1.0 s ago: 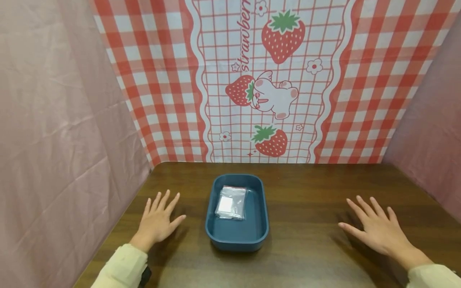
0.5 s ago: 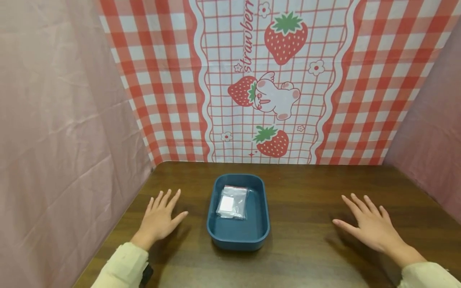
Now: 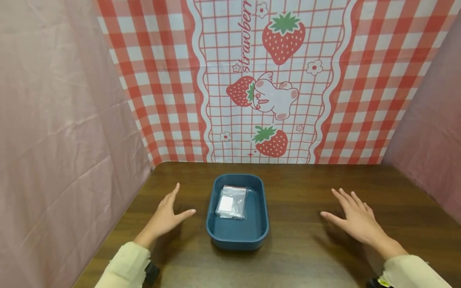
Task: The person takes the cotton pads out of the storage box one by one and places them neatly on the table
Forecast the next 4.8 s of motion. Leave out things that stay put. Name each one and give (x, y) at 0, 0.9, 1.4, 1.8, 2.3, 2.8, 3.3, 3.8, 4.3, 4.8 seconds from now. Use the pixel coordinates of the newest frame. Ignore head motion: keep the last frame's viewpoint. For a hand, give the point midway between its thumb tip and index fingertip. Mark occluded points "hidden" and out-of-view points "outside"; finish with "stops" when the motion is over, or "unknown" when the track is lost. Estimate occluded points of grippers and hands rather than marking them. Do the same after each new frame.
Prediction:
left hand: (191, 195) (209, 201) (215, 205) stops
right hand: (331, 198) (311, 190) unknown

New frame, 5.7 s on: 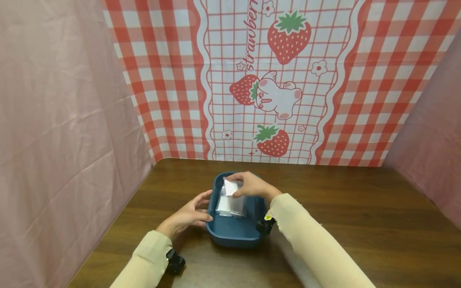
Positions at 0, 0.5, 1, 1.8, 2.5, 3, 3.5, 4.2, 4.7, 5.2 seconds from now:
cotton pad in clear zip bag: (233, 187) (248, 183) (266, 182) (281, 195) (284, 202) stops
right hand: (233, 187) (247, 183) (263, 181) (280, 195) (281, 205) (282, 199) (275, 184) (258, 171) (242, 170) (229, 182)

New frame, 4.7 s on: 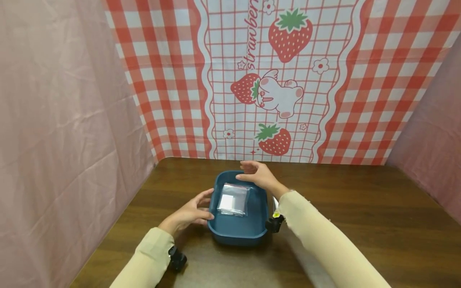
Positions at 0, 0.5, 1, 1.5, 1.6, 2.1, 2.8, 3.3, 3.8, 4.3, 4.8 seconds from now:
cotton pad in clear zip bag: (233, 200) (233, 200) (231, 200) (231, 200) (231, 200) (230, 195) (236, 185) (252, 181) (272, 180) (292, 183) (306, 193)
right hand: (243, 170) (231, 181) (228, 198) (230, 200) (230, 199) (229, 193) (236, 184) (252, 181) (270, 181) (290, 183) (304, 194)

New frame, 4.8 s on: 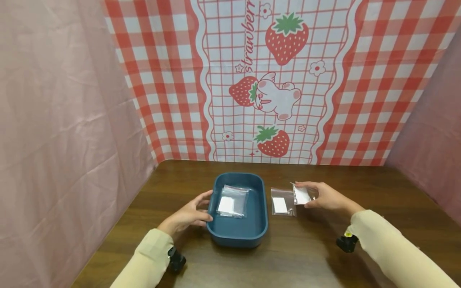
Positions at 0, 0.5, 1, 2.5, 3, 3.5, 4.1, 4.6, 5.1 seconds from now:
cotton pad in clear zip bag: (305, 194) (312, 204) stops
right hand: (303, 195) (310, 204) (311, 209) (302, 194) (294, 190) (282, 184) (269, 178) (257, 173) (245, 172)

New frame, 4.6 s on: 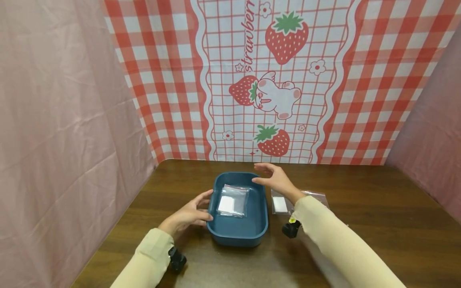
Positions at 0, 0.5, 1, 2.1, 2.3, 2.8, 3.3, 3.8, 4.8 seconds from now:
cotton pad in clear zip bag: (233, 202) (233, 202) (233, 202) (229, 201) (229, 201) (230, 194) (233, 186) (244, 182) (282, 193)
right hand: (257, 172) (245, 171) (233, 174) (228, 202) (229, 202) (230, 196) (234, 187) (243, 184) (281, 196)

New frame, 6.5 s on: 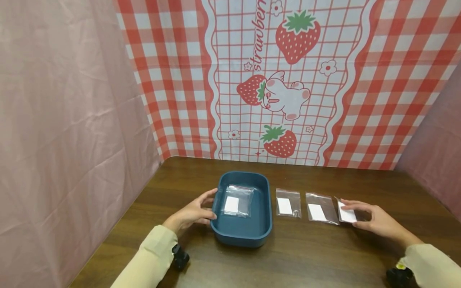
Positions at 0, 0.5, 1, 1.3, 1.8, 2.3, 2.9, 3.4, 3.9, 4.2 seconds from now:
right hand: (348, 216) (350, 220) (351, 221) (348, 216) (337, 205) (318, 197) (295, 192) (278, 186) (264, 177) (258, 172)

